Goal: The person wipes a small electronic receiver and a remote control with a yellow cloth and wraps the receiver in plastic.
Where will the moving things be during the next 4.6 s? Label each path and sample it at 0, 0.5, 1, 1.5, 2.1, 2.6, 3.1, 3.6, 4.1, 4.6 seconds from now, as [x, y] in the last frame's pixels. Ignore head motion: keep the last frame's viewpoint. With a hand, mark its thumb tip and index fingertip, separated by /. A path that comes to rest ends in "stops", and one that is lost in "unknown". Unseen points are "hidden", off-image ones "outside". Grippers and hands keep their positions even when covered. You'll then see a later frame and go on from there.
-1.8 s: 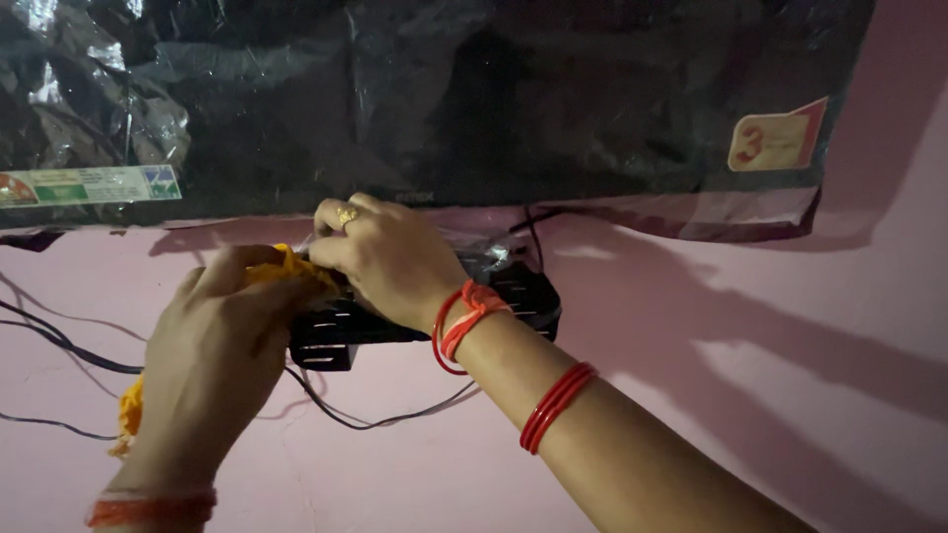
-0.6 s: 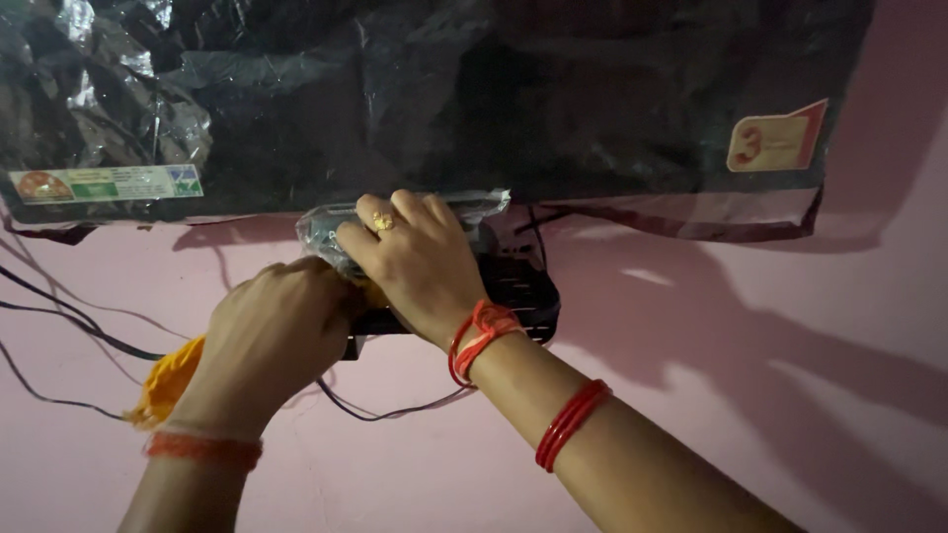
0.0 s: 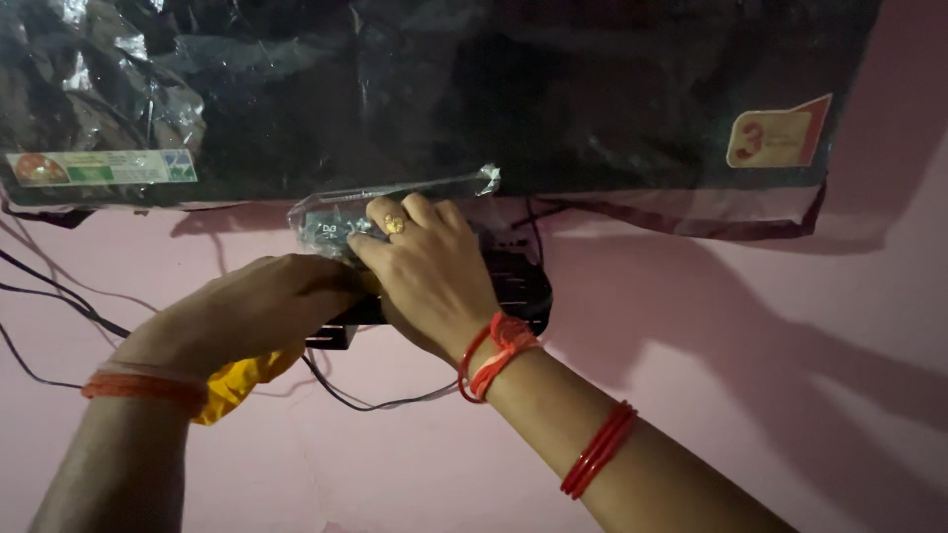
yellow cloth: [244, 378] [277, 369] [299, 389] [316, 393] [309, 399] [292, 394] [296, 381] [310, 409] [259, 407] [324, 295]
left hand: [347, 291]/[354, 294] [360, 282]/[351, 290] [388, 298]/[379, 300] [393, 303]/[389, 294] [371, 291]/[359, 301] [348, 295]/[337, 313] [366, 285]/[357, 287] [390, 304]/[401, 312] [372, 308]/[380, 305] [290, 309]/[312, 295]
right hand: [383, 252]/[359, 241] [381, 247]/[362, 232] [386, 245]/[369, 238] [389, 245]/[371, 234] [394, 249]/[376, 236] [395, 248]/[377, 234] [393, 243]/[377, 232] [404, 250]/[379, 235] [401, 258]/[381, 248] [406, 254]/[379, 247]

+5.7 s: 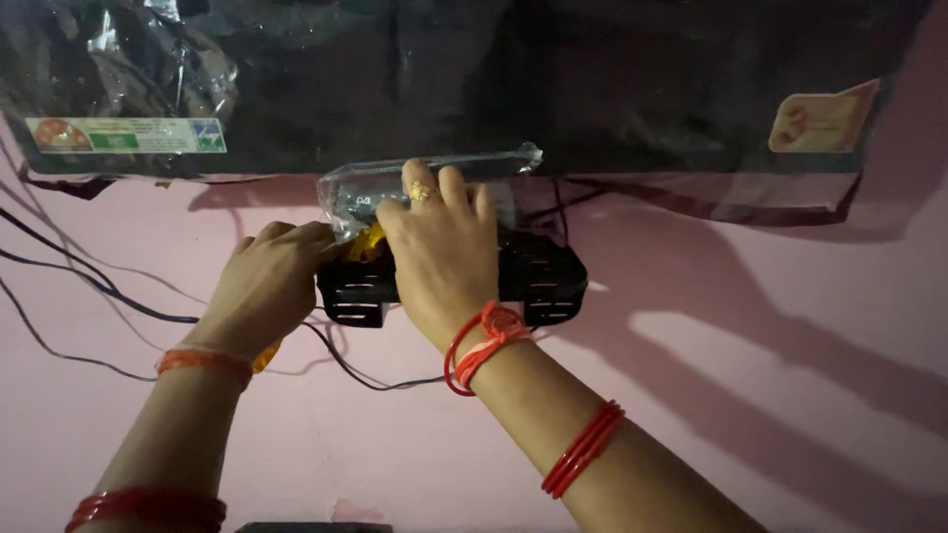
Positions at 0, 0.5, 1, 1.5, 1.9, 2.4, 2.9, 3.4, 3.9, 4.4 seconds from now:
yellow cloth: [360, 241] [256, 341] [247, 353] [233, 372] [370, 265] [238, 398] [342, 293] [348, 267] [250, 361] [237, 352]
left hand: [299, 271]/[345, 246] [301, 257]/[339, 240] [292, 262]/[337, 244] [303, 270]/[332, 256] [325, 282]/[363, 288] [352, 300]/[384, 284] [351, 364]/[368, 315] [355, 337]/[372, 286] [383, 269]/[385, 265] [372, 278]/[380, 287]
right hand: [401, 228]/[397, 226] [403, 231]/[393, 221] [396, 231]/[389, 223] [401, 228]/[395, 223] [403, 229]/[397, 229] [404, 238]/[403, 236] [408, 235]/[404, 235] [396, 235]/[398, 237] [395, 241]/[390, 211] [402, 226]/[391, 207]

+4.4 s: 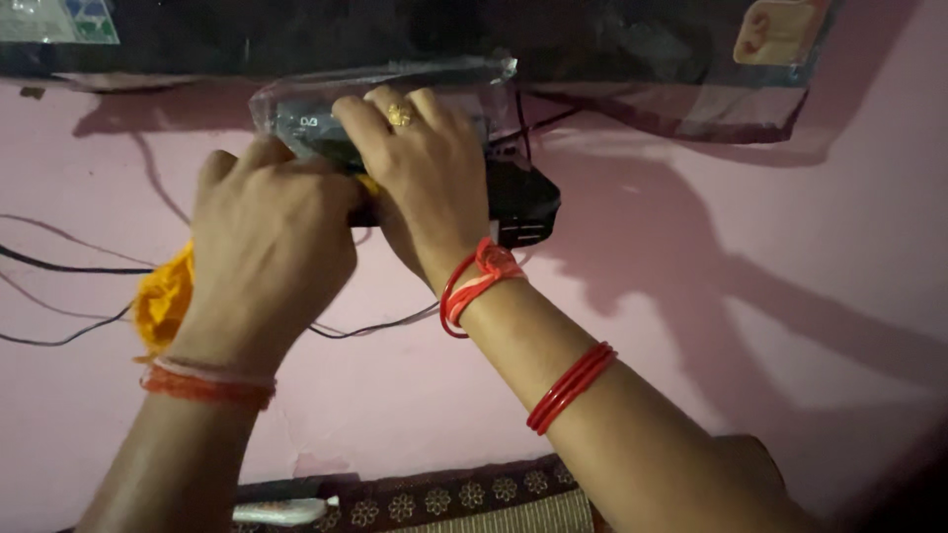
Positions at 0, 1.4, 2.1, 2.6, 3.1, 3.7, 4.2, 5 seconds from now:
yellow cloth: [164, 299] [173, 297] [198, 289] [221, 262] [369, 190] [356, 274] [335, 278] [404, 130]
plastic-wrapped black receiver: [379, 120] [361, 124] [348, 127] [348, 109] [382, 133] [413, 160] [384, 162] [346, 162]
left hand: [331, 204]/[341, 216] [329, 209]/[355, 213] [348, 197]/[376, 199] [372, 199]/[387, 200] [341, 205]/[358, 206] [402, 152]/[418, 135] [373, 139]/[377, 105] [373, 149]/[390, 129]
right hand: [367, 141]/[352, 115] [373, 141]/[352, 118] [370, 143]/[411, 155] [418, 155]/[397, 131] [447, 185]/[422, 169] [442, 193]/[425, 163] [438, 170]/[424, 113] [411, 187]/[396, 150]

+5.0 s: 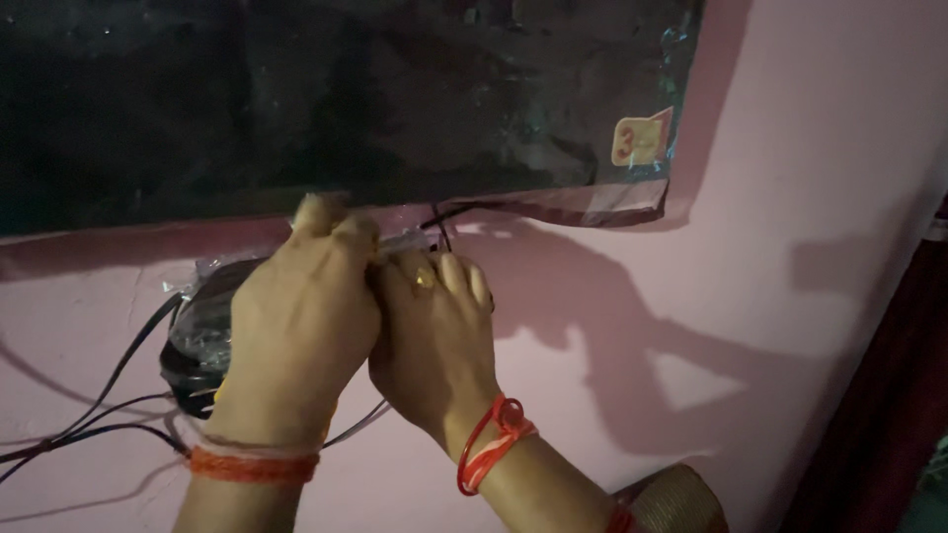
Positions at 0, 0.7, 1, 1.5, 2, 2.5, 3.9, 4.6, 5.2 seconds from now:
yellow cloth: [370, 255] [337, 254] [350, 261] [263, 272] [370, 266] [296, 264] [202, 414] [355, 232] [251, 397]
plastic-wrapped black receiver: [318, 293] [340, 299] [334, 301] [320, 295] [355, 297] [335, 283] [352, 287] [374, 273] [393, 274]
left hand: [340, 276]/[354, 254] [307, 258]/[329, 224] [323, 255]/[336, 244] [247, 260]/[257, 244] [347, 268]/[371, 252] [255, 275]/[284, 236] [335, 289]/[356, 266] [338, 282]/[362, 231] [370, 267]/[366, 250]
right hand: [387, 311]/[370, 276] [378, 309]/[378, 285] [362, 310]/[367, 272] [370, 303]/[380, 284] [373, 300]/[380, 262] [395, 293]/[393, 279] [383, 302]/[383, 275] [408, 297]/[395, 230] [411, 305]/[408, 259]

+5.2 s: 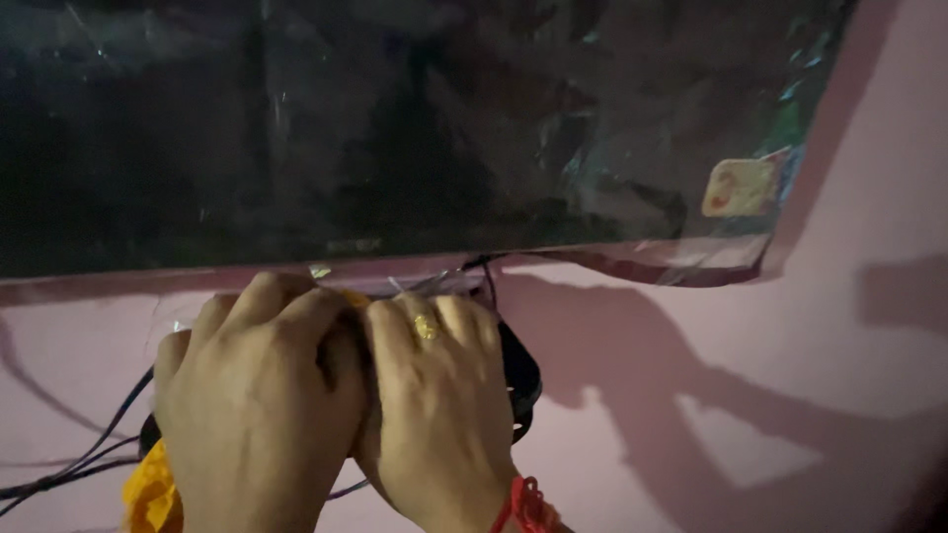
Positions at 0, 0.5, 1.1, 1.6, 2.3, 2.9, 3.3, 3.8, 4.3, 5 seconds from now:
yellow cloth: [153, 489] [155, 498] [105, 468] [107, 446] [274, 323] [324, 324] [257, 332] [340, 326] [283, 334] [335, 347]
plastic-wrapped black receiver: [353, 341] [362, 341] [336, 345] [310, 354] [287, 362] [313, 362] [287, 361] [321, 362] [305, 361] [319, 359]
left hand: [331, 328]/[332, 306] [343, 328]/[347, 306] [300, 329]/[320, 301] [297, 335]/[314, 319] [235, 335]/[280, 293] [281, 345]/[318, 301] [204, 352]/[248, 312] [310, 330]/[338, 309] [229, 357]/[283, 302] [309, 356]/[343, 337]
right hand: [372, 379]/[373, 324] [379, 381]/[381, 312] [379, 368]/[354, 321] [357, 361]/[343, 329] [352, 349]/[347, 327] [367, 357]/[359, 327] [358, 347]/[351, 331] [376, 357]/[375, 315] [380, 351]/[378, 311] [378, 364]/[375, 313]

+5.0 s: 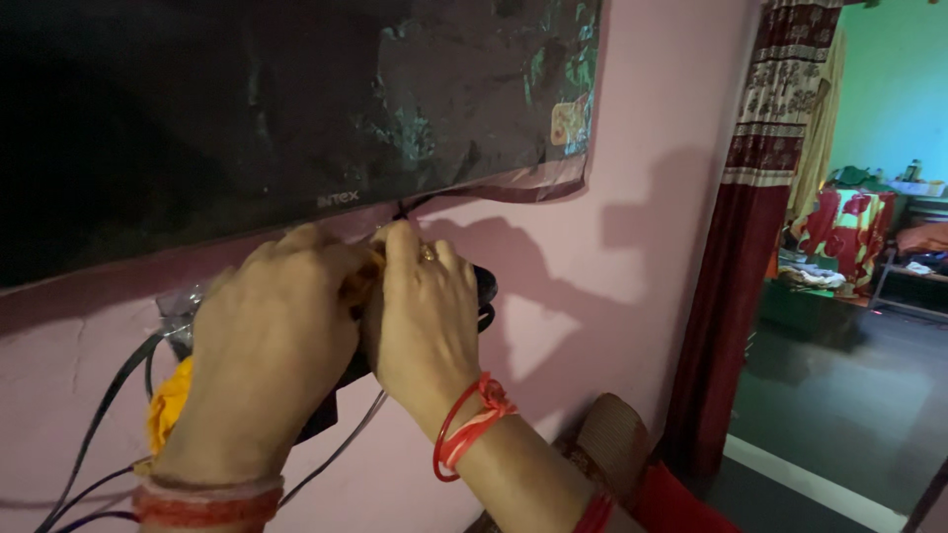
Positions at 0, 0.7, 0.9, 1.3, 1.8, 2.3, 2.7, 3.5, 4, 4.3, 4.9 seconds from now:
yellow cloth: [360, 278] [352, 284] [349, 284] [348, 287] [348, 284] [325, 284] [271, 296] [342, 264] [310, 256] [161, 340] [286, 271]
plastic-wrapped black receiver: [341, 296] [343, 292] [339, 293] [339, 293] [340, 296] [333, 302] [317, 299] [333, 293] [326, 285] [322, 280] [309, 302]
left hand: [343, 289]/[362, 271] [325, 299]/[354, 280] [320, 303]/[348, 278] [315, 301]/[345, 278] [325, 292]/[343, 277] [285, 296]/[319, 271] [217, 328]/[251, 284] [325, 261]/[324, 256] [304, 248]/[287, 247] [295, 244]/[289, 242] [272, 273]/[276, 256]
right hand: [391, 289]/[385, 246] [388, 284]/[385, 265] [385, 285]/[382, 264] [383, 288]/[380, 268] [384, 282]/[379, 265] [380, 278]/[376, 255] [376, 275]/[368, 258] [377, 274]/[372, 257] [371, 264]/[367, 236] [363, 257]/[355, 243] [361, 268]/[358, 251]

